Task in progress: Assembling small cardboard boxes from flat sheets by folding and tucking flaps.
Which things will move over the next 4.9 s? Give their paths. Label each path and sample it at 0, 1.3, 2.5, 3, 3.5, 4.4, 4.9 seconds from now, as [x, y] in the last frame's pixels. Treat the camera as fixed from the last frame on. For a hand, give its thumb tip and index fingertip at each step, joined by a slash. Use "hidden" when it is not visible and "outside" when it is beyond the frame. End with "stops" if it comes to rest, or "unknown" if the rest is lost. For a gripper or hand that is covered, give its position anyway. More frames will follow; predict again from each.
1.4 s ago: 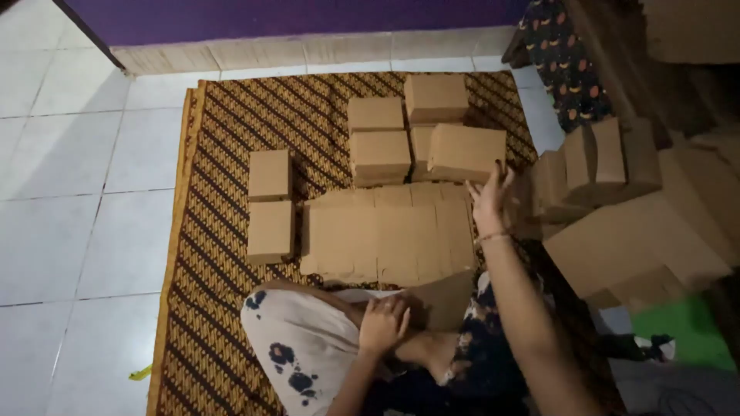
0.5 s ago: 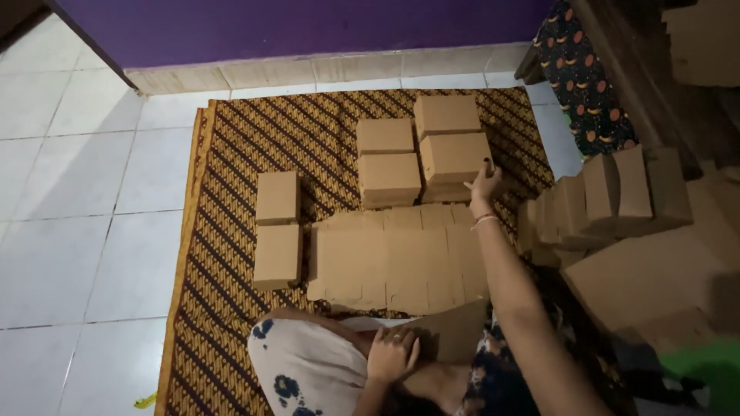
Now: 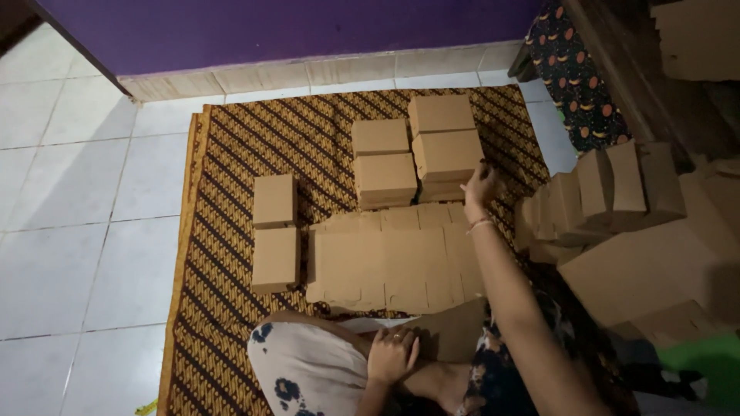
die-cut cardboard box sheet: [394, 260] [396, 257] [377, 256] [399, 256] [397, 260] [417, 257] [402, 311]
left hand: [416, 339]/[411, 335] [421, 343]/[416, 336] [423, 342]/[419, 336] [424, 341]/[420, 335] [424, 341]/[420, 335] [438, 342]/[407, 305] [384, 342]/[387, 325]
right hand: [482, 163]/[482, 165] [460, 269]/[487, 253] [427, 276]/[454, 257] [465, 255]/[480, 249] [452, 274]/[468, 271] [485, 322]/[484, 299] [446, 389]/[424, 349]

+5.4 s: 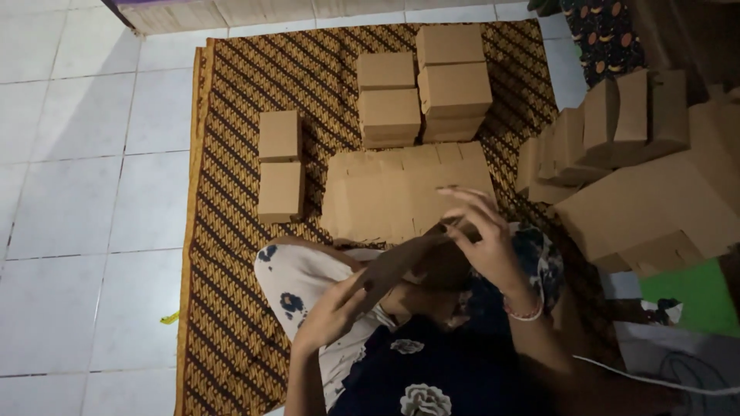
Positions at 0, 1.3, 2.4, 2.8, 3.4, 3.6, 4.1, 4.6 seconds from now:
die-cut cardboard box sheet: [405, 257] [397, 223] [390, 218] [388, 217] [388, 213] [387, 213] [386, 212] [407, 229]
left hand: [362, 295]/[375, 268] [396, 250]/[396, 233] [417, 248]/[418, 222] [419, 245]/[416, 222] [415, 242]/[405, 214] [419, 241]/[406, 211] [422, 245]/[407, 212] [376, 239]/[366, 226]
right hand: [440, 229]/[445, 225] [455, 226]/[451, 229] [437, 225]/[444, 230] [432, 229]/[438, 233] [433, 225]/[434, 229] [431, 226]/[431, 229] [421, 232]/[420, 229] [471, 203]/[469, 206]

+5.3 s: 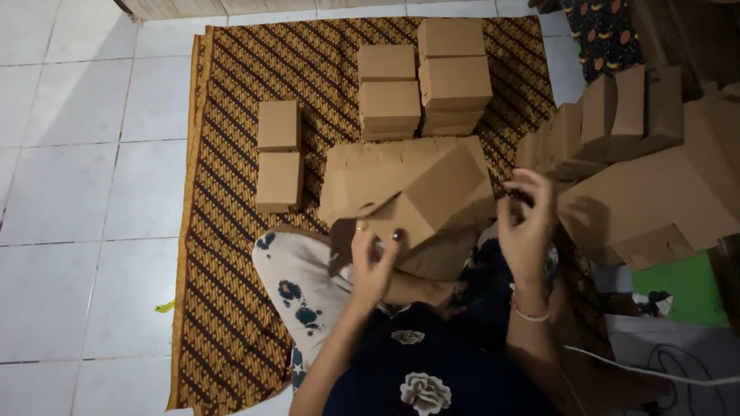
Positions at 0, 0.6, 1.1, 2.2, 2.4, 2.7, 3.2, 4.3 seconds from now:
die-cut cardboard box sheet: [419, 214] [382, 200] [391, 200] [388, 230] [387, 228] [387, 228] [386, 224] [384, 212]
left hand: [397, 242]/[395, 238] [417, 261]/[403, 255] [423, 258]/[412, 256] [429, 226]/[435, 228] [429, 224]/[433, 231] [430, 221]/[433, 231] [434, 214]/[428, 232] [428, 216]/[401, 234]
right hand: [506, 196]/[515, 171] [415, 254]/[415, 247] [428, 238]/[423, 237] [439, 214]/[439, 216] [440, 212]/[441, 214] [442, 214]/[442, 216] [442, 211]/[441, 212] [446, 212]/[443, 207]

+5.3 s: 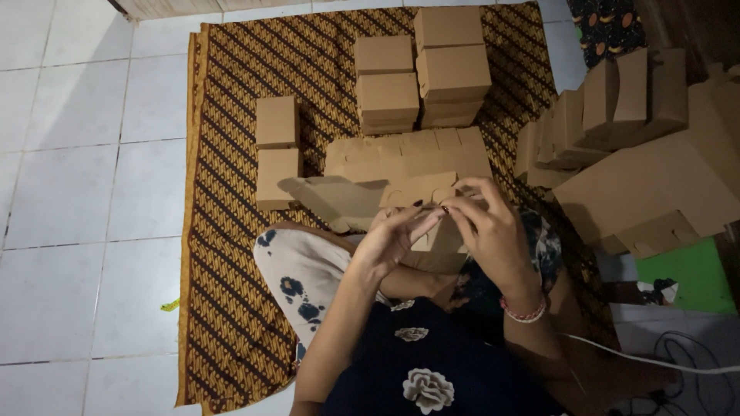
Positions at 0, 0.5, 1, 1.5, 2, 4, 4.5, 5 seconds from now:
die-cut cardboard box sheet: [384, 205] [391, 203] [395, 211] [401, 219] [418, 226] [402, 217] stops
left hand: [417, 208]/[424, 215] [416, 202]/[429, 210] [441, 228]/[446, 236] [427, 207]/[437, 206] [392, 195]/[411, 203] [397, 230]/[414, 213] [391, 228]/[410, 210] [406, 232]/[413, 209]
right hand: [449, 207]/[447, 205] [456, 210]/[443, 199] [439, 221]/[431, 210] [457, 210]/[448, 206] [463, 206]/[457, 205] [445, 196]/[445, 197] stops

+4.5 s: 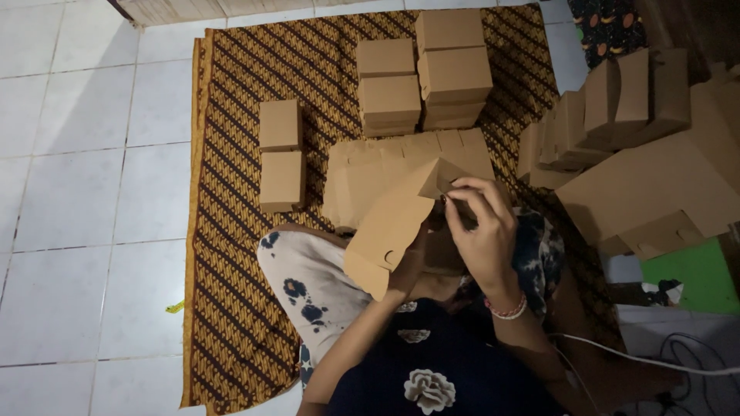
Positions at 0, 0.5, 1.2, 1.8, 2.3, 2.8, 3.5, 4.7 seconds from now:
die-cut cardboard box sheet: [405, 220] [404, 218] [401, 217] [396, 212] [395, 200] [390, 210] [408, 217] [416, 221]
left hand: [392, 230]/[411, 212] [407, 235]/[414, 212] [413, 229]/[415, 212] [417, 220]/[422, 208] [397, 206]/[404, 199] [428, 225]/[417, 214] [423, 215]/[420, 207] [408, 210]/[404, 205]
right hand: [449, 196]/[449, 198] [446, 197]/[445, 201] [440, 202]/[440, 208] [434, 218]/[427, 213] [426, 222]/[419, 206] [393, 224]/[395, 227] [436, 194]/[436, 193] [443, 191]/[443, 190]

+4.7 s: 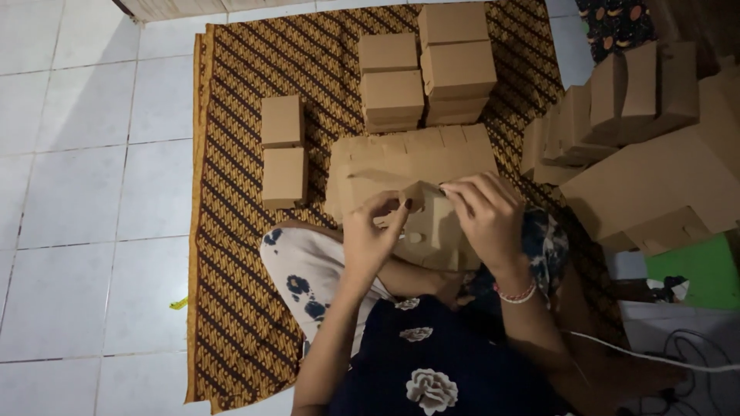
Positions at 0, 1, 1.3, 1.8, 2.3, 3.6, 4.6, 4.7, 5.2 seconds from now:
die-cut cardboard box sheet: [419, 217] [408, 202] [406, 202] [408, 200] [407, 198] [395, 200] [448, 197] [445, 196] [440, 186]
left hand: [410, 206]/[406, 201] [416, 213]/[417, 189] [419, 210]/[418, 187] [420, 211]/[419, 190] [419, 210]/[415, 184] [430, 217]/[416, 186] [405, 220]/[395, 194] [402, 216]/[378, 186] [384, 215]/[374, 184]
right hand: [446, 186]/[445, 186] [436, 192]/[441, 192] [435, 193]/[439, 193] [434, 196]/[437, 196] [437, 196]/[438, 195] [432, 203]/[437, 155] [512, 163]/[514, 139] [523, 161]/[533, 131] [514, 172]/[529, 138]

